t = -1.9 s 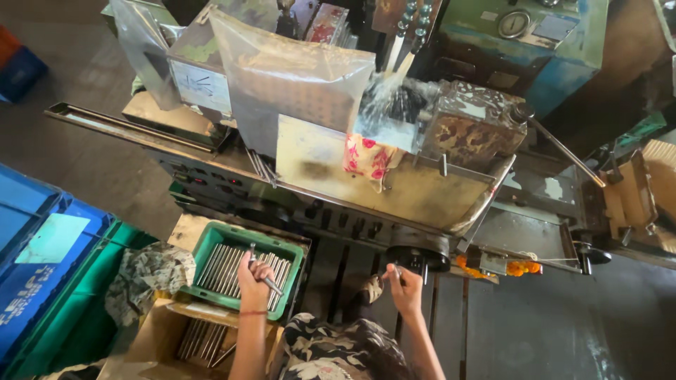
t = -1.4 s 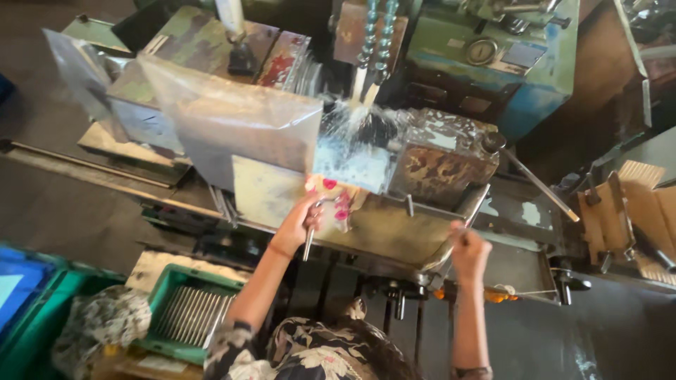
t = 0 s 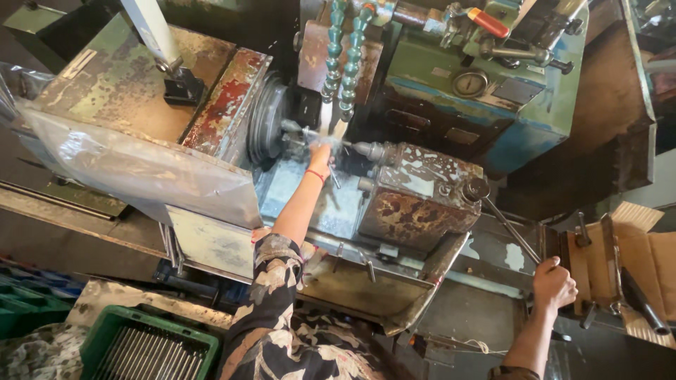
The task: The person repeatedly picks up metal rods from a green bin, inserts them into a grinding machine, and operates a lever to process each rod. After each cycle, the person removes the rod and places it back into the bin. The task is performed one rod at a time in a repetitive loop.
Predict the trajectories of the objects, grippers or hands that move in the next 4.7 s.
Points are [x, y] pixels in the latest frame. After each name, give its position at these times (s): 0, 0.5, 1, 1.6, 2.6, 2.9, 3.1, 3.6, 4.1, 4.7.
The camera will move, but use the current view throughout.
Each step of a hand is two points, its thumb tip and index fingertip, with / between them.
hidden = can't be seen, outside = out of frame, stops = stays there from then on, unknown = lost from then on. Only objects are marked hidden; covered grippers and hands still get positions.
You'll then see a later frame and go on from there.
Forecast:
shiny steel rod: [333, 174] [333, 166] [337, 140] [325, 139] [326, 137] [325, 135] [329, 128] [329, 128] [329, 128] hidden
shiny steel rod: [328, 139] [333, 152] [343, 140] [320, 143] [315, 139] [315, 138] [312, 137] [284, 201] [248, 265] [263, 252]
ring-shaped metal drive clamp: hidden hidden [321, 128] [309, 133] [304, 130] [303, 129] [305, 126] [311, 116] [311, 116] hidden
ring-shaped metal drive clamp: [307, 133] [314, 138] [325, 128] [303, 136] [296, 135] [295, 133] [295, 127] [278, 182] [250, 264] [241, 253]
small metal snap gauge: [371, 270] [371, 270] [371, 270] [371, 270] [371, 270] [371, 270] [371, 270] [371, 270] [372, 234] [206, 339]
left hand: [333, 137]/[328, 135] [336, 133]/[330, 131] [343, 128]/[330, 118] [328, 128]/[307, 123] [322, 124]/[302, 120] [320, 123]/[303, 121] [316, 106]/[307, 109] [296, 186]/[288, 196] [258, 264]/[242, 269] [227, 240]/[228, 232]
right hand: [558, 250]/[552, 274] [561, 250]/[555, 272] [566, 249]/[557, 267] [563, 249]/[557, 264] [536, 263]/[539, 275] [529, 264]/[541, 259] [521, 301]/[510, 310] [451, 324]/[445, 321] [386, 200]/[403, 208] [281, 255]/[277, 252]

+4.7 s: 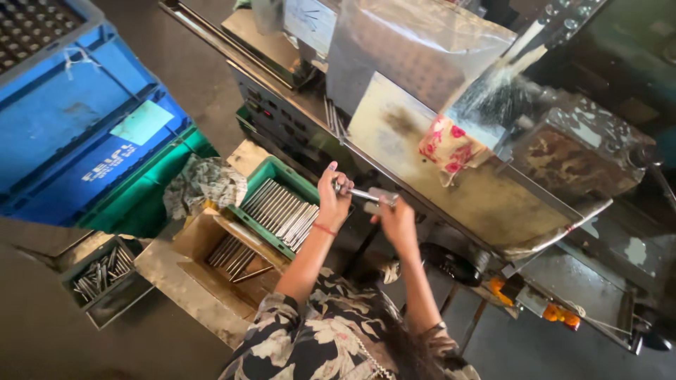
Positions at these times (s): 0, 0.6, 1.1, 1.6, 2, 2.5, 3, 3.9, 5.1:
shiny steel rod: [359, 193] [350, 202] [356, 206] [328, 206] [340, 196] [322, 218] [307, 215] [302, 224] hidden
ring-shaped metal drive clamp: [339, 187] hidden hidden [306, 188] [341, 193] [324, 216] [309, 214] [383, 204] [369, 250]
small metal snap gauge: [381, 201] [354, 214] [368, 216] [545, 177] [517, 188] stops
left hand: [334, 170]/[335, 165] [331, 177]/[327, 181] [333, 182]/[327, 183] [326, 180]/[319, 184] [357, 189]/[346, 205] [336, 206]/[319, 216] [324, 202]/[306, 215] [315, 215]/[315, 209] [254, 257]/[259, 257]
right hand: [381, 198]/[377, 194] [366, 203]/[368, 206] [377, 204]/[376, 212] [532, 163]/[544, 170] [393, 206]/[388, 204] [344, 207]/[336, 213] [336, 198]/[326, 203] [405, 218]/[403, 214] [388, 262]/[390, 256]

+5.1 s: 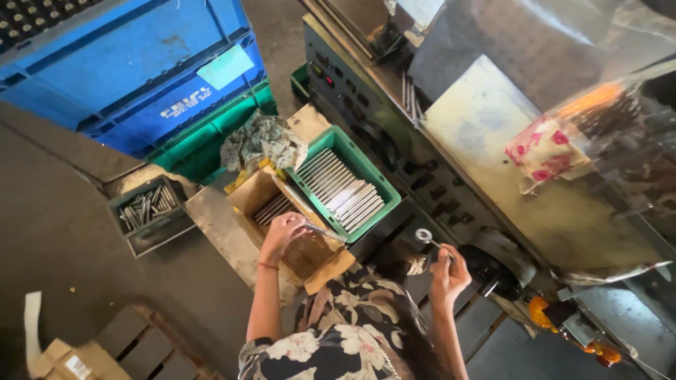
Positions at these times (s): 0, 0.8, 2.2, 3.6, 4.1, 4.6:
shiny steel rod: hidden hidden hidden hidden [555, 95] [546, 115]
shiny steel rod: [319, 229] [407, 217] [458, 209] [552, 178] [541, 128] [548, 128]
ring-shaped metal drive clamp: hidden hidden hidden hidden [538, 78] [545, 90]
ring-shaped metal drive clamp: [424, 235] [424, 201] [462, 206] [591, 151] hidden hidden
left hand: [305, 218]/[309, 219] [423, 213]/[429, 192] [483, 219]/[474, 214] [605, 153]/[599, 154] [568, 94]/[561, 83] [574, 100]/[564, 95]
right hand: [442, 251]/[443, 245] [449, 218]/[444, 212] [472, 231]/[477, 225] outside/[673, 251] outside outside

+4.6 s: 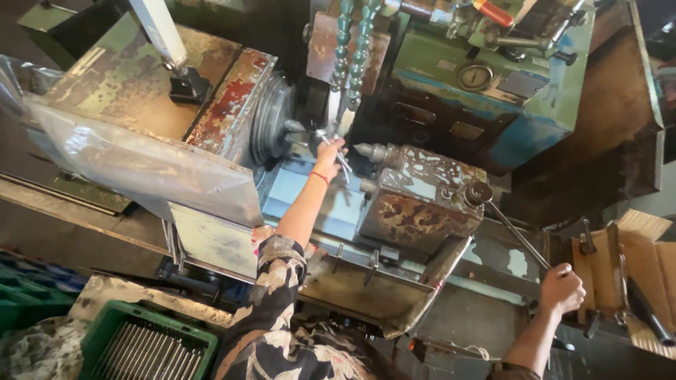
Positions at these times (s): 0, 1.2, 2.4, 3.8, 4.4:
shiny steel rod: [337, 154] [321, 141] [232, 259] [186, 322] [192, 324]
shiny steel rod: [343, 165] [333, 140] [336, 132] hidden hidden
ring-shaped metal drive clamp: [322, 136] [306, 136] [233, 258] [189, 320] [242, 272]
left hand: [347, 134]/[340, 133] [333, 127]/[312, 123] [252, 248]/[244, 257] [200, 299]/[196, 323] [207, 303]/[204, 305]
right hand: [570, 259]/[564, 269] [564, 270]/[556, 282] [446, 328]/[436, 331] [213, 309]/[215, 302] [271, 277]/[272, 271]

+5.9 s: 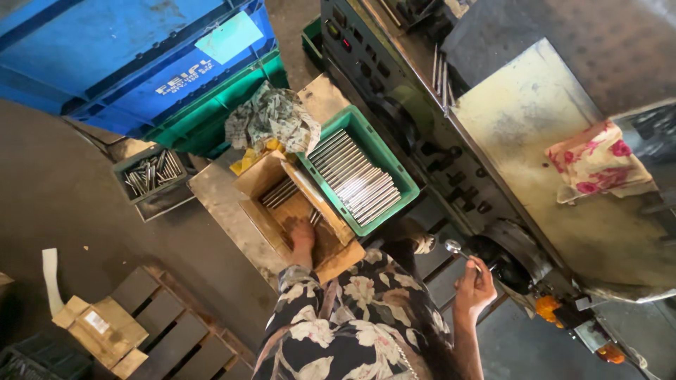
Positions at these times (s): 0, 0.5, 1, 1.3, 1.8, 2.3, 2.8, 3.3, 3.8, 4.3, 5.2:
shiny steel rod: [313, 218] [310, 241] [415, 202] [452, 227] [471, 211] [441, 233] [470, 232] [438, 254] [433, 261] [427, 245] [565, 154]
ring-shaped metal drive clamp: [453, 247] [442, 234] [449, 205] [472, 212] [478, 211] [479, 218] [472, 228] [480, 248] [474, 240] [465, 229] [616, 137]
left hand: [309, 212]/[305, 206] [313, 229]/[312, 231] [422, 202]/[428, 187] [474, 220]/[475, 207] [489, 226]/[485, 216] [488, 219]/[478, 217] [490, 241]/[482, 235] [483, 249]/[478, 245] [486, 246]/[477, 242] [467, 221]/[460, 221] [610, 144]/[608, 143]
right hand: [470, 263]/[471, 259] [453, 249]/[456, 244] [465, 222]/[463, 213] [487, 232]/[482, 224] [497, 233]/[477, 235] [491, 235]/[493, 231] [478, 246]/[483, 238] [471, 271]/[453, 273] [482, 260]/[462, 270] [469, 242]/[470, 255] outside

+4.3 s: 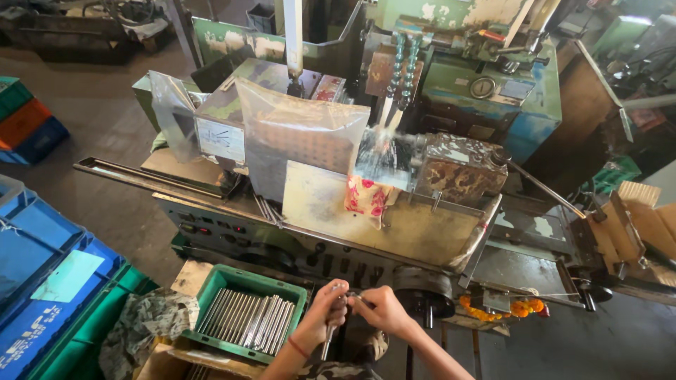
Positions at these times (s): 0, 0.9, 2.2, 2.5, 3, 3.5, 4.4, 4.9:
long metal tailstock lever: [546, 189] [546, 189] [532, 205] [536, 202] [536, 199] [535, 202] [545, 192] [545, 192]
shiny steel rod: hidden hidden [372, 154] [373, 162] [381, 153] [366, 154] [360, 171] [300, 245]
shiny steel rod: [331, 329] [369, 206] [378, 169] [381, 173] [378, 153] [374, 150] [380, 132] [380, 132]
ring-shaped metal drive clamp: [340, 293] [378, 184] hidden hidden [363, 144] [358, 147] [364, 129] [364, 129]
ring-shaped metal drive clamp: hidden hidden [356, 147] [361, 149] [367, 145] [352, 151] [360, 165] [300, 243]
left hand: [344, 288]/[342, 292] [383, 188]/[384, 188] [376, 149]/[366, 142] [379, 148]/[370, 146] [382, 144]/[367, 141] [374, 142]/[355, 141] [375, 169]/[372, 176] [312, 241]/[305, 247]
right hand: [352, 301]/[364, 311] [512, 202]/[513, 207] [565, 222]/[564, 242] [572, 217]/[571, 235] [575, 216]/[575, 234] [568, 223]/[570, 240] [513, 263]/[508, 272] [393, 259]/[388, 259]

